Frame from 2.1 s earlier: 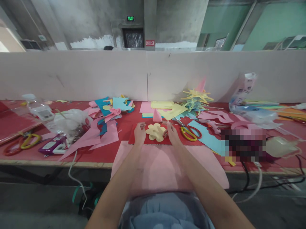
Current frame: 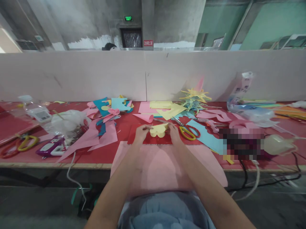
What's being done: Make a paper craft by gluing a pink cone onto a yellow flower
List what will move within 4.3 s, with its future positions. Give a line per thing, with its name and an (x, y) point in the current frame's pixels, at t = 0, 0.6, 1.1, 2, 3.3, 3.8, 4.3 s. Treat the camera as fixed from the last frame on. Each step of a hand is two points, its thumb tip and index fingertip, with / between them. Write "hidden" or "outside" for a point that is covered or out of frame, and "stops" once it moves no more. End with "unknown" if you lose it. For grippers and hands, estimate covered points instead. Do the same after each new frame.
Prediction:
yellow paper flower: (158, 130) (157, 129) (155, 130) (158, 121) (154, 123) (153, 124) (148, 120)
left hand: (150, 129)/(151, 129) (147, 124)/(149, 124) (150, 125)/(149, 126) (144, 121)/(148, 123) (154, 126)/(153, 127) (154, 127)/(153, 126) (150, 122)/(150, 122)
right hand: (168, 123)/(164, 124) (163, 127)/(163, 124) (162, 126)/(162, 125) (166, 124)/(164, 122) (165, 124)/(163, 126) (187, 134)/(193, 130) (184, 127)/(187, 129)

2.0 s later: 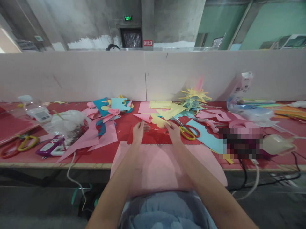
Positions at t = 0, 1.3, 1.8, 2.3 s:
yellow paper flower: (158, 121) (154, 123) (153, 124) (148, 120)
scissors with red and yellow handles: (187, 130) (187, 130) (183, 130) (186, 124)
left hand: (145, 121)/(148, 124) (154, 126)/(153, 127) (155, 127)/(153, 126) (150, 122)/(150, 122)
right hand: (166, 124)/(164, 122) (165, 124)/(163, 126) (187, 134)/(193, 130) (184, 127)/(187, 129)

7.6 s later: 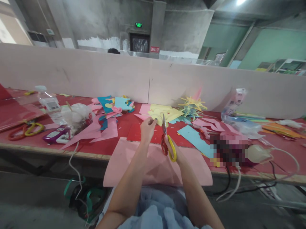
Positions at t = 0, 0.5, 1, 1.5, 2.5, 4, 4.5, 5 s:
yellow paper flower: (158, 118) (159, 119) (159, 120) (158, 121) (159, 121) (160, 124) (159, 125) (157, 125)

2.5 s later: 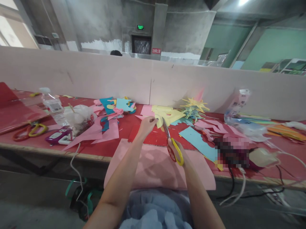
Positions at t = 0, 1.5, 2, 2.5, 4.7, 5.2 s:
yellow paper flower: (160, 122) (162, 125) (161, 126) (158, 127) (157, 131) (156, 131)
left hand: (157, 120)/(157, 123) (159, 124)/(159, 126) (159, 123)/(157, 127) (156, 122)/(154, 126) (156, 126)/(155, 128) (155, 126)/(152, 127)

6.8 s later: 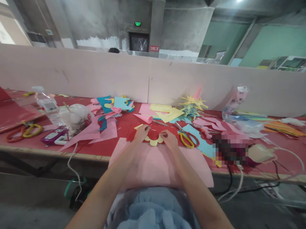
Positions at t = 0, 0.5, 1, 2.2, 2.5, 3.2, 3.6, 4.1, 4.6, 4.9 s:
yellow paper flower: (154, 141) (161, 137) (158, 141) (159, 132) (162, 129) (158, 129) stops
left hand: (149, 129)/(150, 131) (155, 128)/(159, 130) (156, 133)/(155, 134) (154, 131)/(154, 129) (156, 130)/(156, 129) (151, 127)/(150, 128) (152, 127)/(148, 131) (154, 129)/(153, 131) stops
right hand: (160, 135)/(161, 135) (166, 130)/(164, 126) (162, 133)/(161, 129) (166, 128)/(164, 130) (168, 127)/(166, 129) (166, 128)/(164, 128) (166, 128)/(164, 127) (167, 128)/(165, 128) (167, 127)/(166, 129) (169, 126)/(166, 130)

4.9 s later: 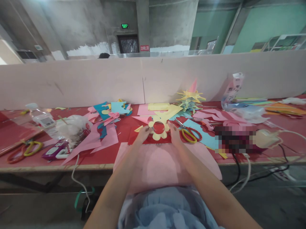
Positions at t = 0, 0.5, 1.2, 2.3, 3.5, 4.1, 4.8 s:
small round yellow paper cutout: (139, 129) (139, 129) (139, 129) (139, 129) (139, 129) (141, 129) (159, 128)
left hand: (153, 128)/(152, 130) (152, 125)/(154, 130) (149, 124)/(151, 125) (149, 125)/(148, 125) (153, 128)/(155, 130) (140, 129)/(140, 124) (156, 130)/(157, 129)
right hand: (169, 124)/(166, 128) (169, 124)/(167, 125) (166, 125)/(164, 124) (165, 126)/(164, 128) (167, 125)/(164, 127) (166, 126)/(165, 127) (161, 130)/(161, 133)

